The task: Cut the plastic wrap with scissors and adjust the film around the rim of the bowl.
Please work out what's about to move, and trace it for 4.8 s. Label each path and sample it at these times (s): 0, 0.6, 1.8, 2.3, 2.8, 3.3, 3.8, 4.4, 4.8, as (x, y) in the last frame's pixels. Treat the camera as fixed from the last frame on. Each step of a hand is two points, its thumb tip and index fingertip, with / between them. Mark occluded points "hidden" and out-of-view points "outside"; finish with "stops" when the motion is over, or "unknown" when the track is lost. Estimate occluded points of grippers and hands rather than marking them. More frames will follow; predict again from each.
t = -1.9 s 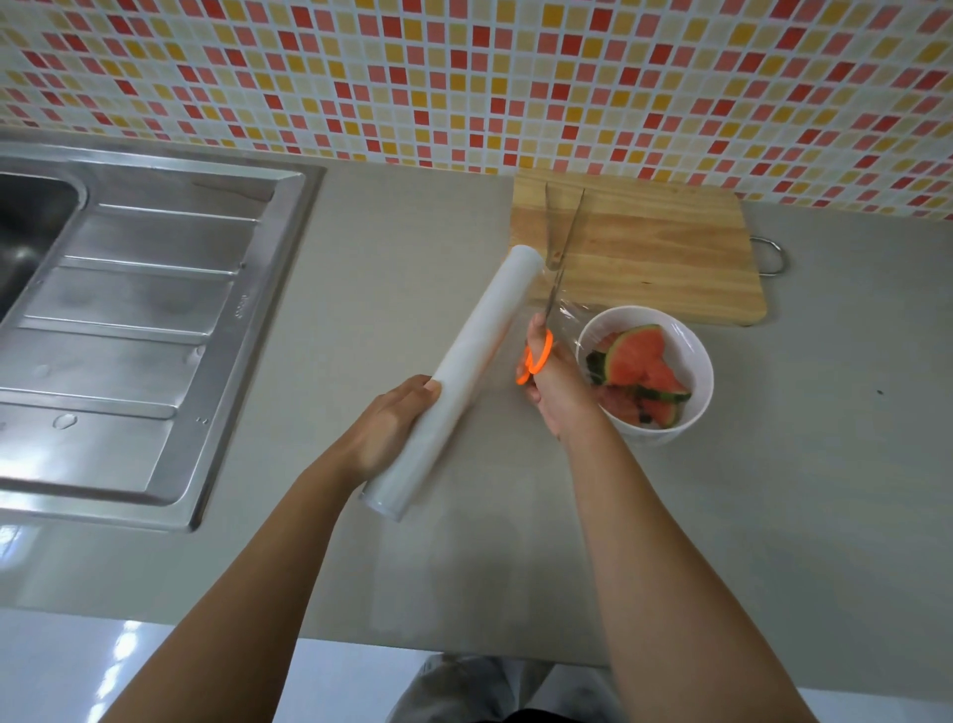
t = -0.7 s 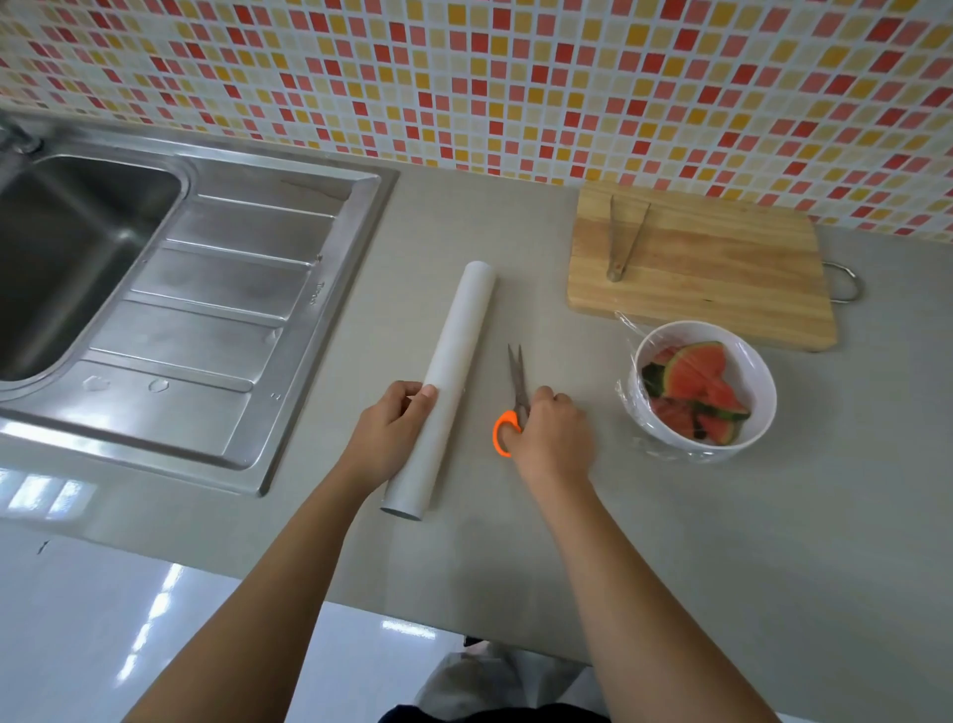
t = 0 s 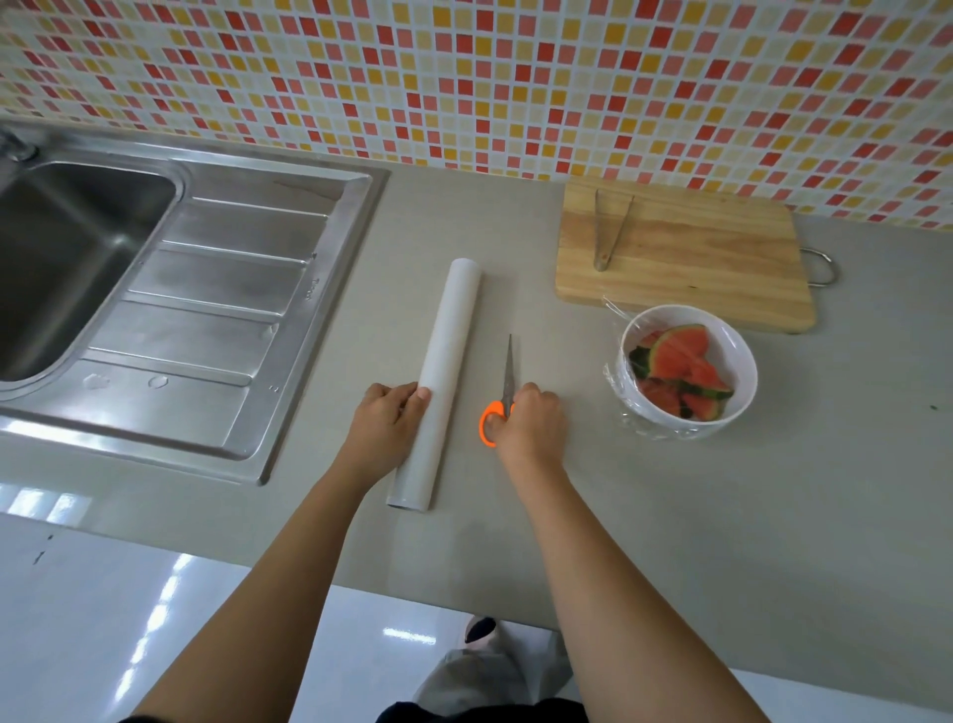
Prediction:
white bowl of watermelon slices: (686, 368) (686, 368) (688, 405) (679, 404) (678, 399) (675, 390) stops
sheet of clear plastic film: (675, 370) (675, 370) (691, 403) (674, 398) (674, 394) (681, 386) (675, 380) stops
left hand: (419, 388)/(425, 405) (405, 389)/(412, 422) (623, 347)/(635, 385) (578, 328)/(587, 352) (603, 323)/(599, 355) (606, 291)/(607, 321) (601, 303)/(605, 326) (634, 312)/(619, 311) (618, 307)/(627, 327)
right hand: (506, 408)/(519, 404) (514, 423)/(517, 411) (804, 345)/(728, 403) (734, 337)/(713, 352) (714, 312)/(692, 338) (760, 296)/(716, 327) (764, 295)/(726, 337) (734, 313)/(724, 324) (732, 313)/(715, 323)

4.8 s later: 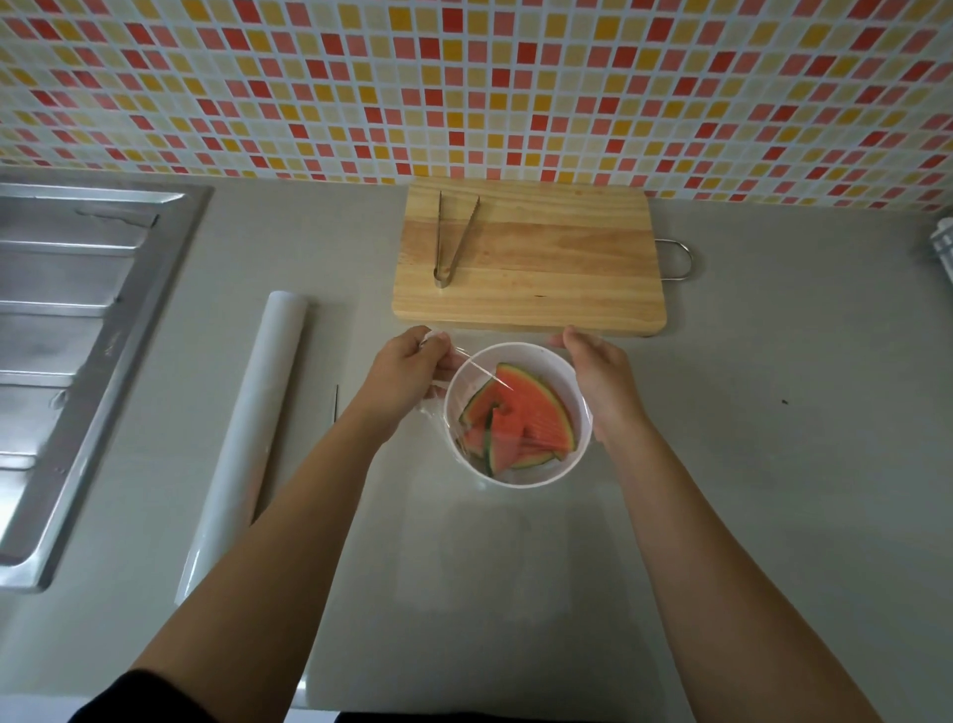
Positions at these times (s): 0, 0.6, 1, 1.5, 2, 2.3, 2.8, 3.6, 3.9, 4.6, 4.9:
left hand: (441, 335)/(452, 357) (444, 326)/(445, 354) (441, 345)/(443, 374) (434, 354)/(426, 386) (443, 390)/(435, 391) (424, 385)/(414, 389) (418, 387)/(434, 357) (406, 370)/(433, 362) (449, 348)/(488, 344) (445, 355)/(494, 353) (444, 359)/(491, 355)
right hand: (565, 329)/(546, 343) (570, 330)/(547, 346) (567, 343)/(542, 354) (567, 347)/(545, 359) (560, 357)/(554, 378) (559, 362)/(562, 384) (557, 357)/(555, 377) (556, 364)/(560, 382) (558, 366)/(562, 383) (563, 368)/(557, 345) (604, 365)/(604, 350)

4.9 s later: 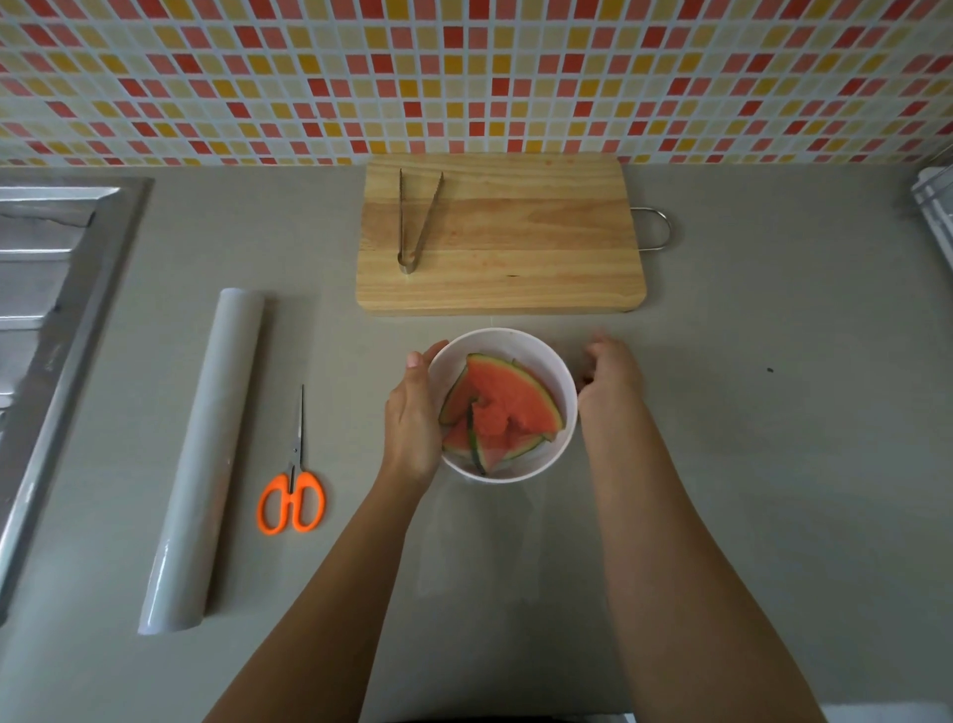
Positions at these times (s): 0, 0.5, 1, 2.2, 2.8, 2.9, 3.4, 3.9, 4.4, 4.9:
white bowl of watermelon slices: (500, 405) (498, 406) (496, 405) (496, 384) (496, 389) (496, 392) (488, 395) (485, 390) (476, 388) (494, 413)
sheet of clear plastic film: (500, 405) (498, 406) (493, 404) (496, 384) (496, 389) (496, 392) (488, 395) (486, 389) (476, 387) (494, 414)
left hand: (411, 350)/(462, 342) (409, 355)/(458, 345) (373, 401)/(377, 371) (394, 361)/(453, 348) (377, 379)/(442, 387) (369, 382)/(442, 394) (354, 398)/(389, 408) (346, 359)/(411, 361) (357, 357)/(437, 363) (391, 343)/(437, 349)
right hand: (583, 344)/(583, 329) (578, 337)/(528, 327) (571, 310)/(534, 307) (568, 297)/(522, 320) (584, 302)/(518, 328) (584, 302)/(515, 331) (598, 313)/(537, 327) (612, 388)/(554, 378) (579, 414)/(536, 395) (594, 362)/(535, 374)

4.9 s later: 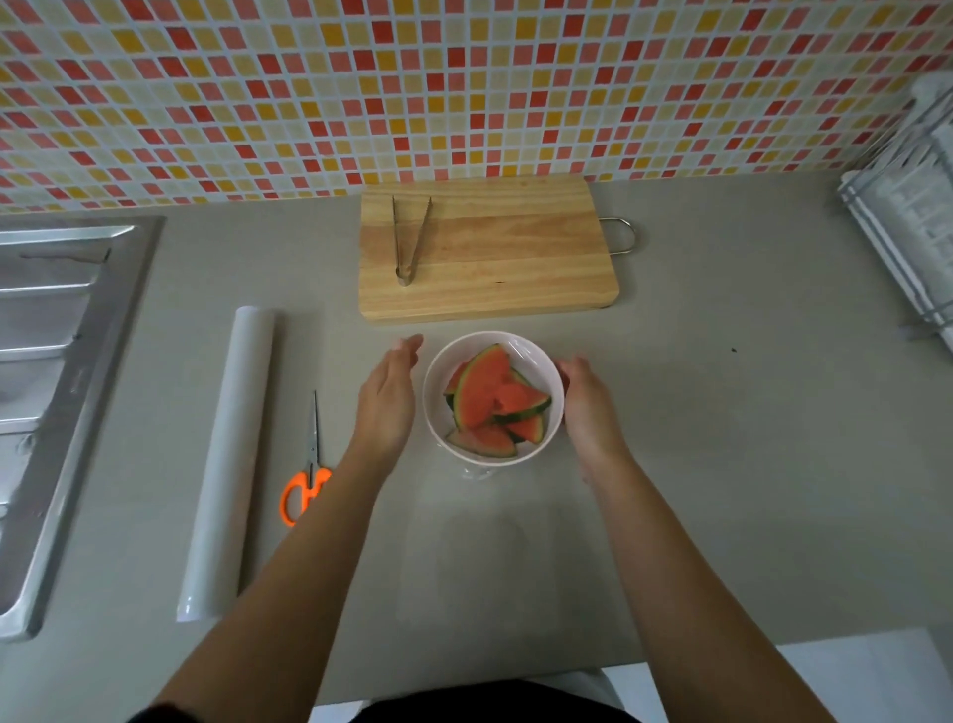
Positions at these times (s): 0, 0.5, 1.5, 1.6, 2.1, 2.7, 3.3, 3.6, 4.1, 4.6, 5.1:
white bowl of watermelon slices: (493, 398) (477, 410) stops
sheet of clear plastic film: (493, 400) (477, 410) stops
left hand: (398, 341)/(438, 346) (411, 341)/(447, 373) (460, 352)/(461, 354) (461, 351)/(466, 358) (463, 343)/(464, 352) (460, 338)/(463, 345) (450, 330)/(452, 357) (447, 318)/(445, 343) (443, 332)/(444, 351) (438, 353)/(434, 327) (415, 362)/(429, 323)
right hand: (577, 347)/(527, 363) (514, 334)/(500, 365) (502, 335)/(500, 372) (502, 336)/(502, 372) (484, 331)/(490, 353) (475, 337)/(473, 349) (474, 325)/(477, 346) (480, 319)/(479, 345) (485, 321)/(487, 350) (491, 347)/(499, 351) (513, 341)/(527, 306)

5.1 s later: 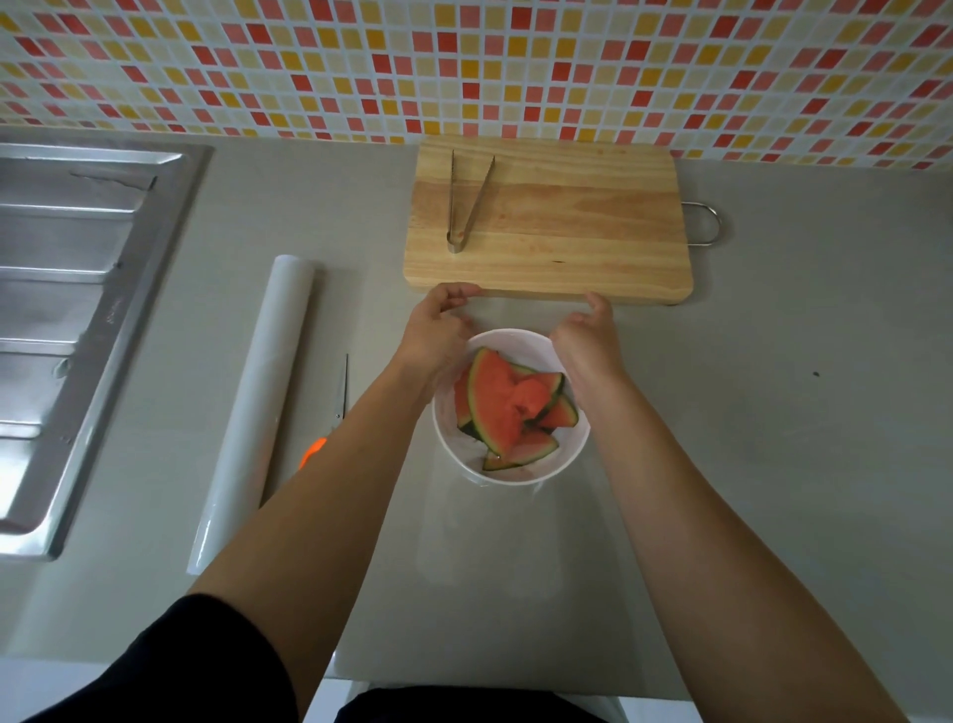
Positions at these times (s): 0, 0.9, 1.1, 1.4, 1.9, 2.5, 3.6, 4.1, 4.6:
left hand: (455, 338)/(476, 298) (440, 311)/(505, 343) (421, 308)/(490, 339) (429, 321)/(495, 330) (432, 314)/(491, 331) (423, 334)/(485, 331) (408, 341)/(466, 338) stops
right hand: (566, 331)/(585, 292) (589, 315)/(522, 328) (604, 316)/(541, 327) (609, 337)/(535, 331) (624, 346)/(567, 331) (604, 426)/(571, 382) (616, 372)/(559, 366) (595, 356)/(550, 366) (592, 349)/(536, 373)

